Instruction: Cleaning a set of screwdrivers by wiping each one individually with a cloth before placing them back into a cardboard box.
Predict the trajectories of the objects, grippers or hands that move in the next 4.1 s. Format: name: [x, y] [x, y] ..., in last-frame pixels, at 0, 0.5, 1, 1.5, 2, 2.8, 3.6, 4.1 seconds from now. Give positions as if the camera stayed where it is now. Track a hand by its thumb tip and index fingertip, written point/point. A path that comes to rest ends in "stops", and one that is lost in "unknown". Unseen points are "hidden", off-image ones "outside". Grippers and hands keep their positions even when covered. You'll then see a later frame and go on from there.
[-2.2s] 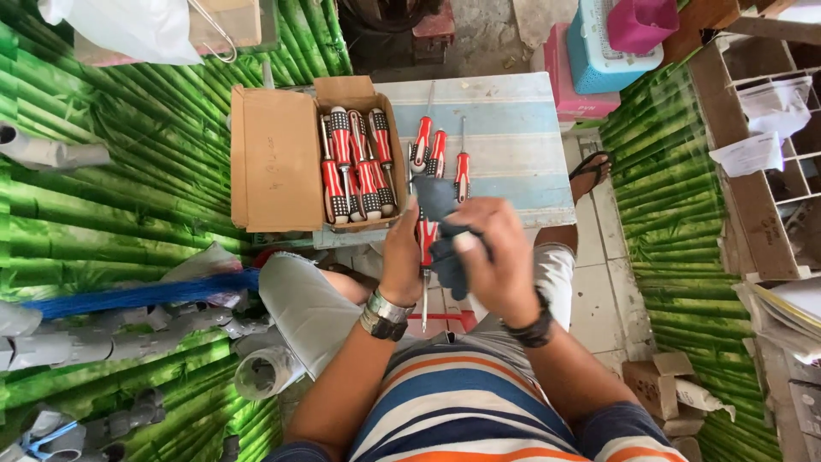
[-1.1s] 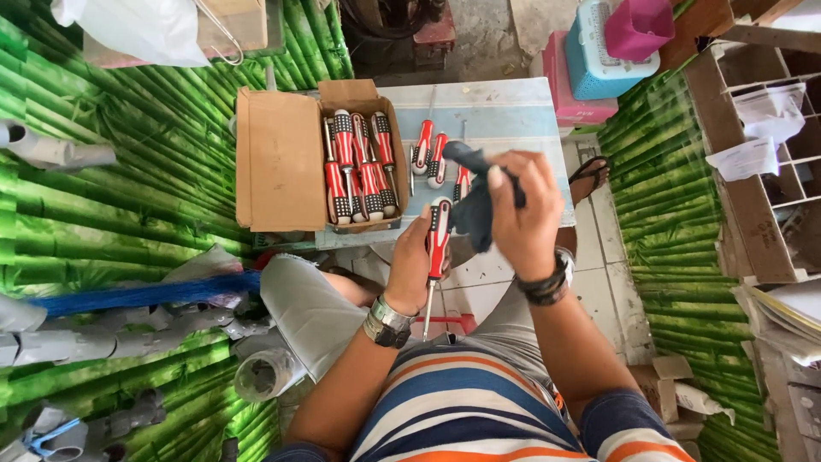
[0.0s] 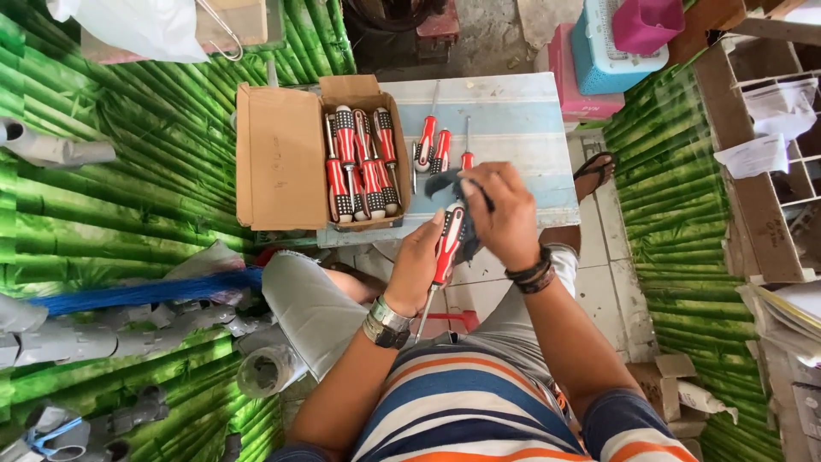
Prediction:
flag-patterned screwdriver: [445, 259] [438, 236] [444, 273] [444, 259] [439, 249] [436, 250] [437, 265] [452, 268]
dark grey cloth: [464, 209] [431, 259] [450, 225] [475, 196] [430, 244] [458, 198] [441, 220] [469, 231]
left hand: [440, 214]/[452, 244] [414, 221]/[431, 229] [429, 213]/[449, 234] [447, 221]/[459, 233] [425, 213]/[439, 235] [426, 207]/[439, 212] [420, 216]/[441, 237] [450, 229]/[459, 260]
right hand: [467, 182]/[461, 174] [432, 279]/[427, 268] [451, 218]/[446, 206] [490, 173]/[484, 162] [433, 257]/[428, 247] [476, 172]/[468, 161] [446, 220]/[439, 207] [454, 192]/[447, 196]

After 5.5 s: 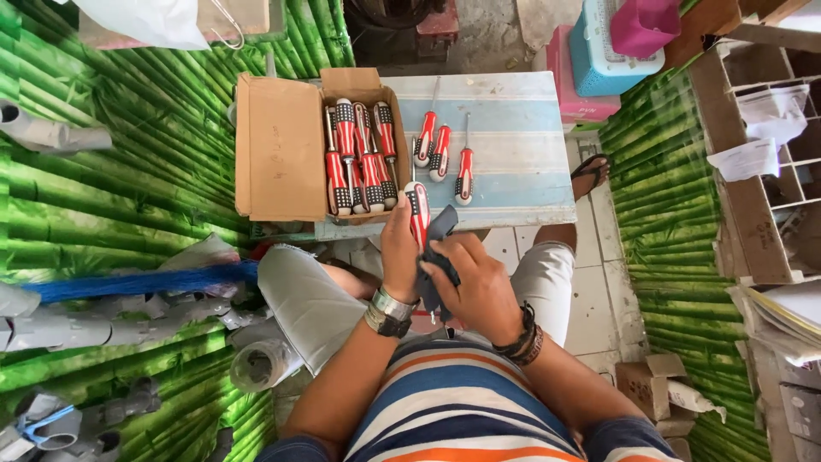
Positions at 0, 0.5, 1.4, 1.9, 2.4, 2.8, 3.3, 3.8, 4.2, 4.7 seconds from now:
flag-patterned screwdriver: [421, 235] [417, 234] [442, 251] [439, 260] [442, 260] [452, 267] [447, 250] [440, 230] [440, 247] [440, 249]
dark grey cloth: [437, 257] [433, 292] [455, 217] [459, 230] [452, 250] [477, 219] [472, 245] [449, 247] [454, 221] [457, 209]
left hand: [402, 196]/[407, 188] [408, 208]/[408, 198] [427, 191]/[448, 211] [420, 202]/[447, 239] [416, 202]/[444, 214] [448, 216]/[464, 241] [431, 203]/[448, 232] [428, 182]/[441, 201] [426, 192]/[443, 215] [426, 199]/[446, 221]
right hand: [425, 264]/[429, 244] [420, 302]/[419, 287] [458, 197]/[456, 181] [454, 220]/[458, 201] [442, 255]/[444, 232] [474, 190]/[467, 178] [472, 221]/[466, 208] [441, 258]/[445, 232] [450, 216]/[453, 196] [452, 208]/[455, 190]

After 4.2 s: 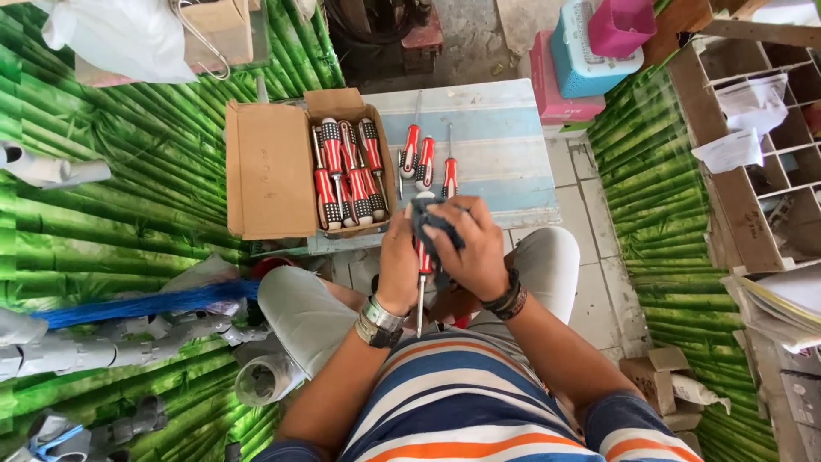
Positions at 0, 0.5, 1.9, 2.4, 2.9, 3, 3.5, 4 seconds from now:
flag-patterned screwdriver: [423, 257] [423, 258] [441, 263] [436, 257] [424, 253] [423, 254] [421, 248] [425, 263]
dark grey cloth: [436, 231] [436, 219] [450, 220] [455, 228] [444, 229] [445, 230] [427, 250] [433, 228]
left hand: [407, 204]/[424, 226] [408, 211]/[428, 231] [435, 223]/[448, 242] [433, 217]/[444, 236] [409, 217]/[427, 233] [411, 209]/[429, 230] [399, 208]/[420, 231] [416, 216]/[432, 247]
right hand: [431, 226]/[433, 206] [431, 218]/[433, 202] [435, 198]/[434, 192] [463, 181]/[444, 189] [442, 218]/[451, 200] [437, 222]/[447, 206] [417, 278]/[417, 260] [428, 235]/[425, 218]

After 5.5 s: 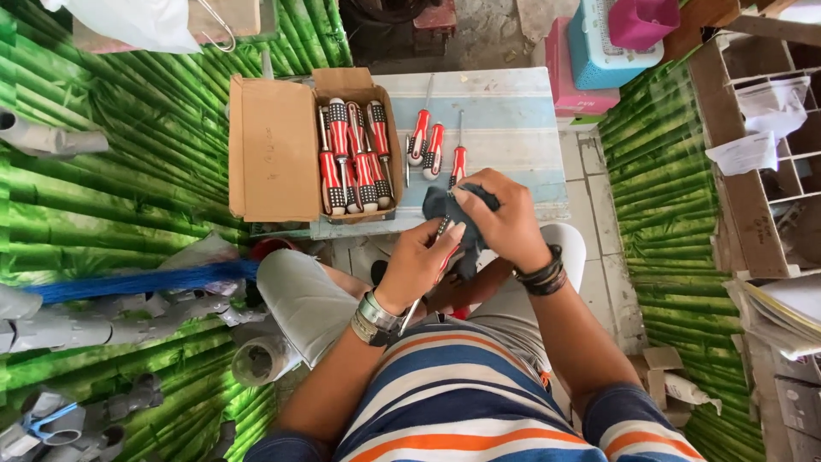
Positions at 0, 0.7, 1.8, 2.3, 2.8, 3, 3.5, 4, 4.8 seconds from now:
flag-patterned screwdriver: [439, 259] [429, 247] [428, 250] [429, 249] [418, 241] [412, 236] [422, 250] [425, 246] [419, 237]
dark grey cloth: [462, 218] [452, 226] [445, 224] [454, 205] [434, 240] [431, 261] [436, 232] [447, 199] [428, 259]
left hand: [458, 224]/[451, 254] [415, 203]/[428, 219] [408, 205]/[433, 229] [421, 205]/[434, 222] [398, 204]/[422, 220] [398, 198]/[418, 200] [404, 200]/[428, 220] [415, 204]/[434, 226] [403, 208]/[432, 218]
right hand: [459, 190]/[455, 188] [448, 210]/[448, 199] [436, 211]/[432, 194] [450, 184]/[446, 172] [423, 234]/[422, 218] [415, 266]/[410, 248] [427, 228]/[425, 212] [442, 175]/[440, 166] [419, 283]/[413, 267]

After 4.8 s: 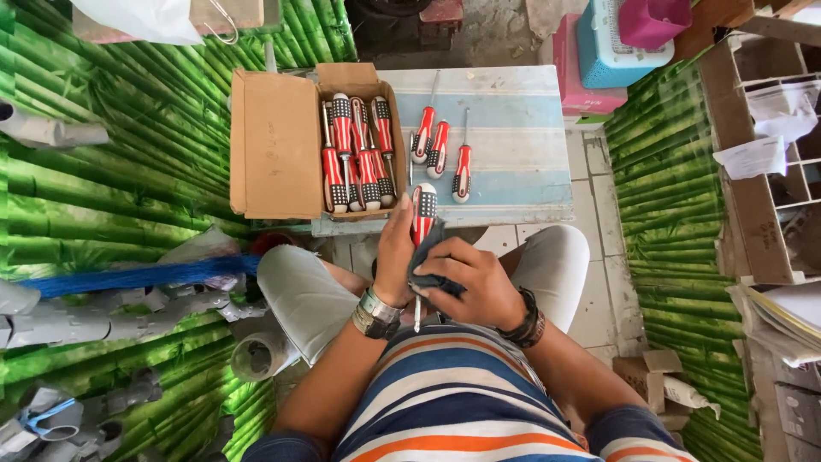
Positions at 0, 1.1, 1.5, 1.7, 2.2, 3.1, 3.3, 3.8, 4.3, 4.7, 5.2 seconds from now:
flag-patterned screwdriver: [422, 237] [440, 255] [424, 242] [416, 239] [397, 223] [421, 246] [430, 244] [415, 229] [427, 238] [433, 251] [437, 251]
dark grey cloth: [431, 261] [460, 221] [439, 233] [435, 242] [427, 274] [433, 223] [446, 196] [430, 240] [440, 246] [448, 206] [458, 211]
left hand: [407, 208]/[435, 219] [437, 212]/[450, 230] [406, 196]/[429, 224] [393, 192]/[419, 211] [361, 182]/[402, 185] [397, 195]/[418, 224] [414, 204]/[434, 232] [395, 197]/[412, 234] [410, 195]/[430, 199] [414, 193]/[437, 205] [427, 193]/[456, 207]
right hand: [421, 285]/[416, 269] [470, 183]/[459, 180] [434, 216]/[442, 205] [418, 242]/[424, 227] [412, 289]/[408, 273] [423, 207]/[426, 195] [436, 170]/[440, 161] [416, 248]/[417, 232] [426, 233]/[427, 218] [439, 187]/[440, 175] [447, 190]/[452, 181]

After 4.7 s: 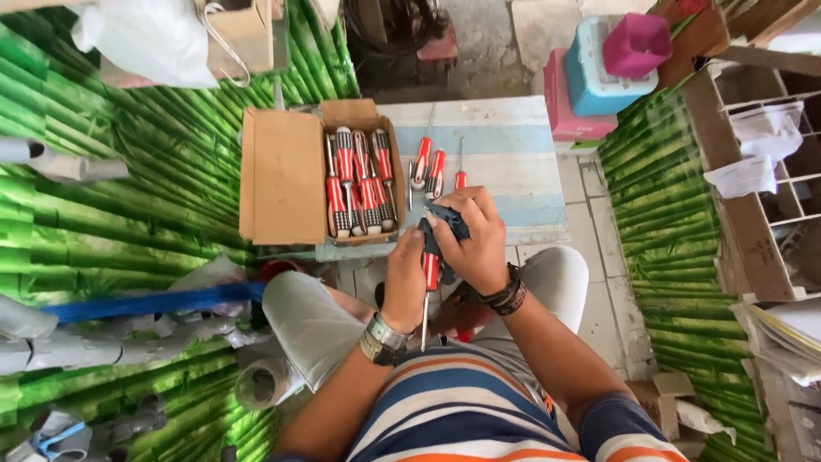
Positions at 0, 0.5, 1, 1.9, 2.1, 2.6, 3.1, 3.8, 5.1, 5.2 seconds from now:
dark grey cloth: [444, 230] [454, 234] [455, 237] [463, 248] [470, 239] [476, 230] [467, 240] [445, 247] [458, 239] [455, 239]
left hand: [413, 218]/[434, 229] [424, 218]/[452, 230] [431, 210]/[452, 235] [429, 230]/[450, 244] [438, 228]/[450, 256] [451, 234]/[459, 246] [435, 227]/[462, 244] [420, 219]/[446, 243] [435, 222]/[443, 238] [427, 221]/[435, 240]
right hand: [435, 212]/[436, 200] [443, 214]/[447, 206] [445, 225]/[449, 216] [453, 229]/[456, 221] [458, 220]/[465, 209] [473, 211]/[473, 204] [464, 221]/[468, 214] [434, 259]/[437, 249] [459, 206]/[453, 201] [454, 214]/[453, 205]

